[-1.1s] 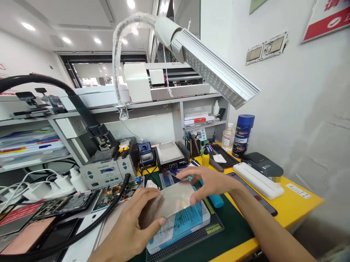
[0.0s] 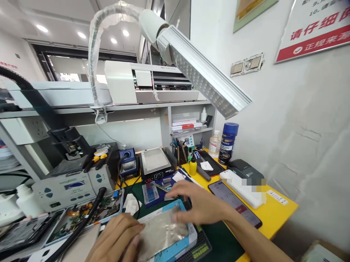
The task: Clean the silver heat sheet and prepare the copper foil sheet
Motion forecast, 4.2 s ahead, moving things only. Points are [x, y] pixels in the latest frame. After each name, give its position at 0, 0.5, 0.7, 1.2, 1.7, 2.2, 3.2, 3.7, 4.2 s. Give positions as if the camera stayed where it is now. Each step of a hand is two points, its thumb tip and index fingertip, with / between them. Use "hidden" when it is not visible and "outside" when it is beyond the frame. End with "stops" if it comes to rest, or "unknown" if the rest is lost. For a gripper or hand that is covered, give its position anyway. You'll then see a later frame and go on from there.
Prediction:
small yellow squeeze bottle: [192, 167] [192, 167] [192, 167] [190, 174] [187, 184] [172, 243] [175, 223] [198, 218] [218, 185]
right hand: [177, 216]/[169, 197] [212, 149]/[208, 153] [208, 151]/[209, 149] unknown

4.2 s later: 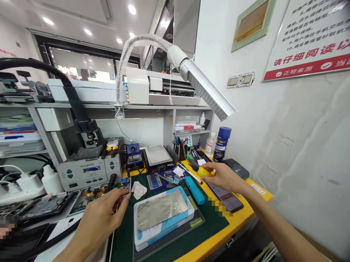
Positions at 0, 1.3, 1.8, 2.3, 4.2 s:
small yellow squeeze bottle: [212, 172] [189, 163] stops
metal tweezers: [168, 180] [168, 180] [167, 179] [168, 180] [194, 155]
right hand: [203, 177]/[201, 170] [187, 163]/[188, 160] [175, 182]/[174, 178] [166, 168]/[166, 166] [190, 152]/[191, 152]

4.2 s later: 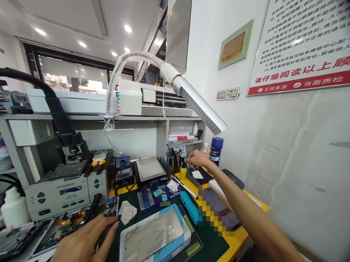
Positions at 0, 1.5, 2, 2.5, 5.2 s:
teal handheld tool: [190, 207] [205, 174] [205, 175] hidden [205, 173]
small white cleaning wipe: [197, 175] [197, 175] [197, 175] hidden [139, 213]
right hand: [184, 164]/[186, 164] [199, 166]/[201, 166] [198, 169]/[200, 168] [183, 176]/[184, 176] [230, 220]/[235, 211]

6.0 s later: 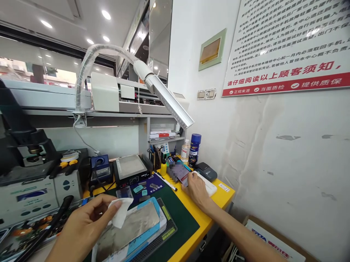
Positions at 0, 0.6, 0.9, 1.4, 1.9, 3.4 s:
small white cleaning wipe: [120, 211] [120, 214] [121, 215] [118, 212] [134, 210] [163, 230]
left hand: [124, 201]/[119, 206] [126, 204]/[121, 209] [126, 202]/[122, 208] [128, 199]/[122, 201] [128, 201]/[127, 186] [108, 255]/[111, 219]
right hand: [186, 183]/[189, 177] [185, 183]/[189, 178] [185, 186]/[192, 185] [120, 200]/[120, 199] [131, 191]/[130, 195] [153, 215]/[143, 217]

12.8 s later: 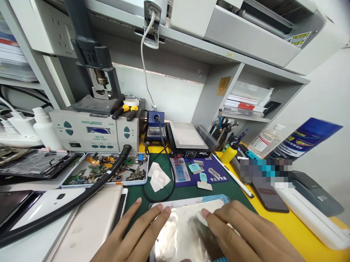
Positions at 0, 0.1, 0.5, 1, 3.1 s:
silver sheet with copper foil back: [183, 233] [183, 234] [193, 234] [189, 228] [179, 216]
small white cleaning wipe: [201, 216] [203, 216] [216, 217] [217, 220] hidden
left hand: [161, 246]/[170, 218] [161, 246]/[170, 218] [167, 253]/[169, 213] outside/[172, 251] [173, 176]/[169, 166]
right hand: [228, 235]/[205, 215] [228, 233]/[206, 215] [213, 208]/[210, 208] [214, 218]/[208, 211] [236, 154]/[231, 149]

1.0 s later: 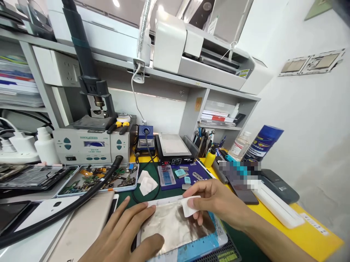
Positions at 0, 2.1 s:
silver sheet with copper foil back: [175, 226] [166, 216]
left hand: [149, 251]/[156, 238] [159, 179]/[157, 171]
right hand: [187, 203]/[185, 201] [211, 156]/[208, 153]

